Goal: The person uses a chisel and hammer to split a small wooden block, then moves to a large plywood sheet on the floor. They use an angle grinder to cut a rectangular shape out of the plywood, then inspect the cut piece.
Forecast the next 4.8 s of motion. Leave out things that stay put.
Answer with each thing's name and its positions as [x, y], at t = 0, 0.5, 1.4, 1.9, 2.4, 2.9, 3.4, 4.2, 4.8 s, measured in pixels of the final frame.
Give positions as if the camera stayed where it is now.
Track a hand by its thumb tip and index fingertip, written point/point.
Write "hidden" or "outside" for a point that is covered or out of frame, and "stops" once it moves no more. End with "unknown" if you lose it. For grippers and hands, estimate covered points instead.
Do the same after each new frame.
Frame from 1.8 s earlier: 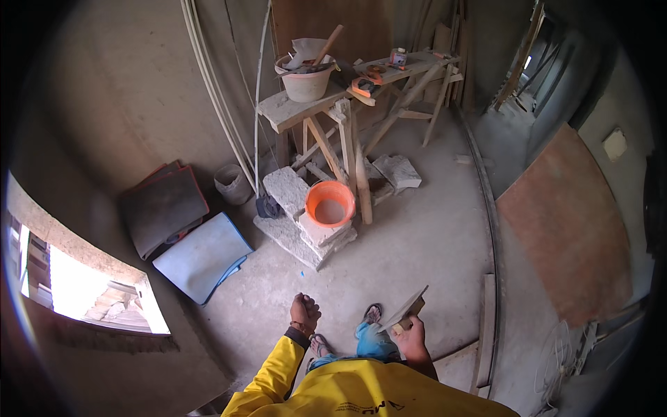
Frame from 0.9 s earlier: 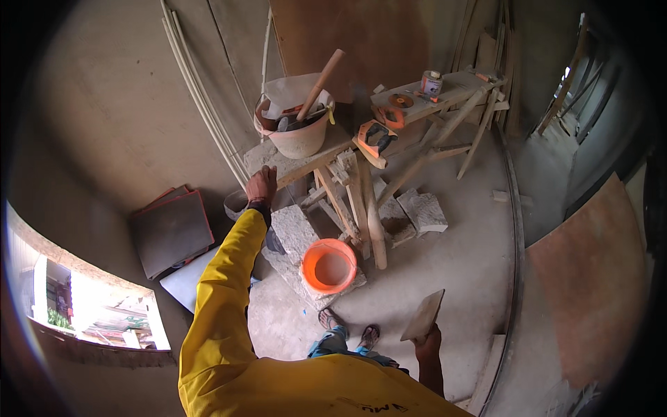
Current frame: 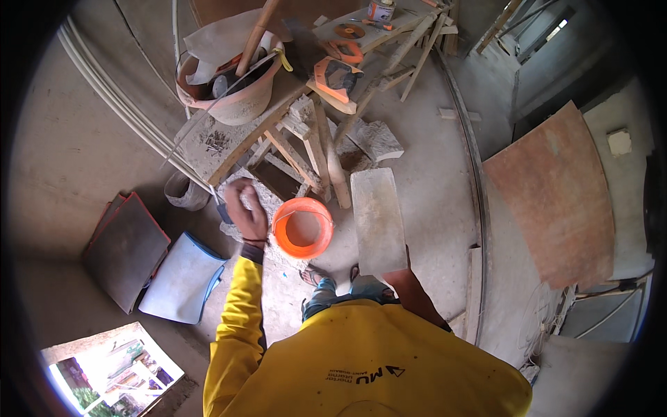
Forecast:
flat wooden plastering float board: [378, 221] [324, 222] [311, 208] [305, 208] [286, 232] [296, 244] [300, 249] [296, 234] [300, 211]
wooden float handle block: hidden [300, 210] [311, 223] [304, 224] hidden hidden hidden [295, 248] hidden
left hand: [249, 186]/[249, 183] [307, 212]/[306, 198] [320, 224]/[295, 209] [303, 220]/[296, 215] [271, 245]/[284, 224] [279, 255]/[288, 233] [288, 242]/[297, 227] [283, 247]/[280, 223] [307, 232]/[302, 228]
right hand: [390, 239]/[378, 231] [365, 216]/[351, 219] [328, 208]/[320, 216] [314, 214]/[307, 208] [279, 246]/[273, 218] [294, 260]/[282, 230] [283, 269]/[288, 223] [294, 241]/[293, 224] [305, 214]/[313, 194]

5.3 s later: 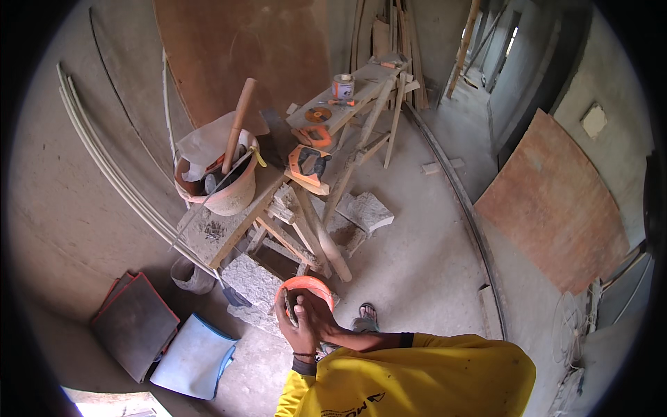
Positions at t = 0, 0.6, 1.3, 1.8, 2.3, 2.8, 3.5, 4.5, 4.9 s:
flat wooden plastering float board: [290, 306] [320, 301] [420, 254] [416, 226] [420, 168] [409, 136] [398, 95] [390, 93] [393, 88]
left hand: [300, 303]/[282, 290] [330, 304]/[311, 283] [428, 245]/[411, 235] [429, 215]/[418, 210] [422, 157]/[416, 152] [410, 121]/[403, 123] [404, 90]/[392, 91] [396, 88]/[383, 87] [400, 86]/[385, 79]
right hand: [296, 303]/[291, 299] [330, 283]/[321, 292] [411, 246]/[405, 248] [409, 230]/[409, 226] [415, 160]/[415, 162] [403, 130]/[400, 134] [400, 91]/[395, 98] [393, 86]/[389, 92] [392, 82]/[391, 90]

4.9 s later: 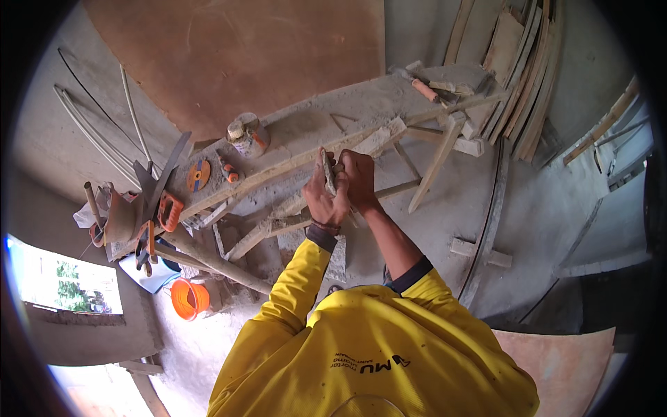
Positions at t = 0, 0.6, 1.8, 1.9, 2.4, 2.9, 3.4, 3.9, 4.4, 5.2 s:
flat wooden plastering float board: [328, 172] [342, 171] [318, 157] [319, 156] [318, 121] [369, 95] [375, 90] [369, 81] [363, 77] [364, 69]
wooden float handle block: hidden hidden [330, 159] [332, 158] hidden hidden hidden [359, 90] [357, 84] [356, 76]
chisel with ribbed orange handle: [423, 90] [423, 90] [423, 90] [423, 90] [423, 90] [423, 90] [423, 90] [423, 90] [417, 89] [417, 26]
left hand: [344, 175]/[320, 146] [311, 143]/[324, 152] [316, 160]/[324, 154] [319, 158]/[323, 150] [321, 125]/[311, 100] [372, 58]/[356, 57] [372, 58]/[360, 51] [355, 51]/[345, 47] [350, 51]/[327, 49] [365, 78]/[349, 70]
right hand: [340, 155]/[341, 167] [347, 146]/[344, 160] [337, 148]/[331, 147] [341, 144]/[330, 144] [346, 111]/[338, 110] [361, 52]/[362, 66] [356, 49]/[357, 60] [361, 60]/[364, 64] [419, 100]/[426, 91] [428, 16]/[424, 11]

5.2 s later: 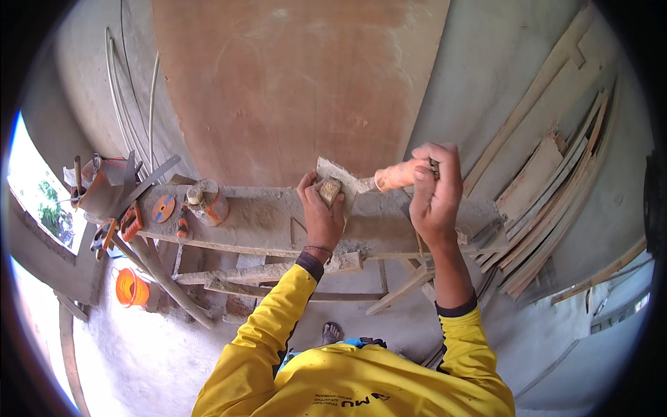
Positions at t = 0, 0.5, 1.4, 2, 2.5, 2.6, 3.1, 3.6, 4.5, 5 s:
flat wooden plastering float board: [342, 186] [341, 182] [355, 178] [344, 184] [357, 181] [359, 182] [341, 177] [341, 177] [322, 168] [349, 194]
wooden float handle block: [330, 191] [331, 190] [344, 183] [335, 189] [345, 185] [348, 188] [336, 185] stops
chisel with ribbed orange handle: [397, 176] [354, 167] [375, 151] [360, 159] [383, 158] [376, 162] [342, 158] hidden hidden hidden
left hand: [339, 196]/[324, 182] [339, 193]/[323, 180] [357, 187]/[332, 178] [347, 192]/[323, 184] [356, 189]/[333, 182] [359, 191]/[336, 180] [348, 191]/[327, 179] [350, 190]/[331, 178] [342, 198]/[325, 182] [352, 192]/[336, 172]
right hand: [422, 163]/[423, 151] [364, 150]/[367, 145] [402, 101]/[401, 121] [380, 104]/[382, 126] [407, 107]/[407, 125] [399, 106]/[400, 128] [348, 105]/[356, 127] [323, 115]/[339, 136] [303, 172]/[318, 192] [354, 111]/[359, 134]

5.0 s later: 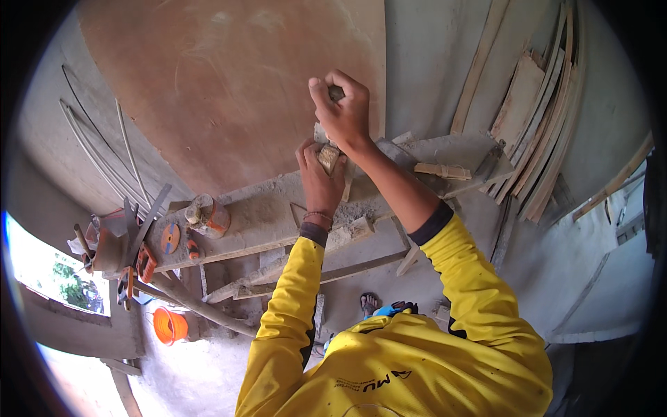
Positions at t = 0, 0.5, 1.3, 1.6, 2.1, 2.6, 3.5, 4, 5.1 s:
flat wooden plastering float board: [339, 162] [341, 179] [344, 173] [340, 165] [319, 184] [324, 267] [361, 228] [366, 203] [297, 230]
wooden float handle block: [327, 158] [321, 153] [329, 160] [321, 148] [290, 168] [301, 269] [272, 308] [278, 283] [299, 293]
chisel with ribbed orange handle: hidden hidden [364, 136] [373, 130] [367, 167] [363, 190] stops
left hand: [342, 159]/[319, 144] [333, 157]/[312, 142] [338, 153]/[321, 158] [331, 140]/[319, 146] [288, 154]/[298, 165] [315, 272]/[306, 252] [218, 293]/[229, 292] [249, 252]/[256, 250] [279, 255]/[285, 255]
right hand: [314, 79]/[327, 100] [311, 81]/[323, 102] [377, 86]/[380, 102] [384, 76]/[388, 99] [342, 197]/[350, 193] [320, 303]/[289, 245] [371, 249]/[387, 185] [390, 188]/[405, 159] [481, 169]/[500, 163]

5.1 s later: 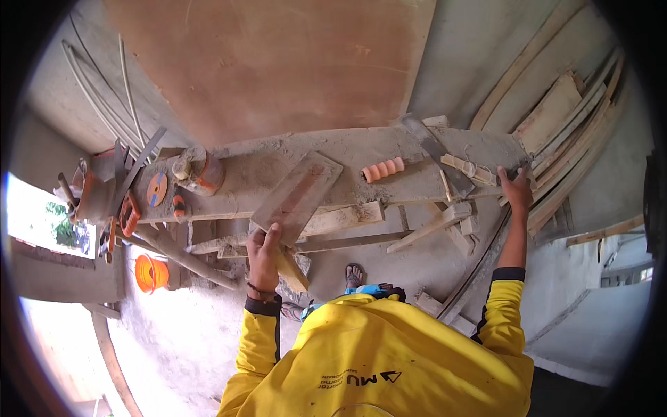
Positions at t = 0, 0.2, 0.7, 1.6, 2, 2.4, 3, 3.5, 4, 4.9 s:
flat wooden plastering float board: [298, 198] [296, 204] [274, 237] [272, 247] [272, 240] [274, 235] [275, 227] [272, 226] [273, 227] [266, 235]
wooden float handle block: [290, 270] [288, 273] [273, 304] [280, 311] [278, 309] [279, 303] [283, 302] [282, 299] [284, 300] [275, 304]
long metal pincers: [518, 170] [519, 168] [504, 193] [285, 212] [289, 220] [271, 228] [270, 251] [266, 246] [267, 252] [292, 225]
left hand: [273, 225]/[280, 224] [273, 230]/[281, 230] [251, 272]/[257, 267] [265, 271]/[274, 277] [264, 270]/[272, 275] [262, 264]/[272, 267] [260, 260]/[274, 267] [255, 260]/[263, 264] [255, 263]/[262, 264] [247, 269]/[255, 272]
right hand: [503, 171]/[522, 170] [510, 170]/[520, 170] [482, 201]/[496, 188] [324, 233]/[302, 203] [330, 235]/[302, 210] [314, 250]/[290, 220] [320, 263]/[284, 239] [317, 263]/[281, 235] [323, 262]/[284, 243] [324, 245]/[313, 224]

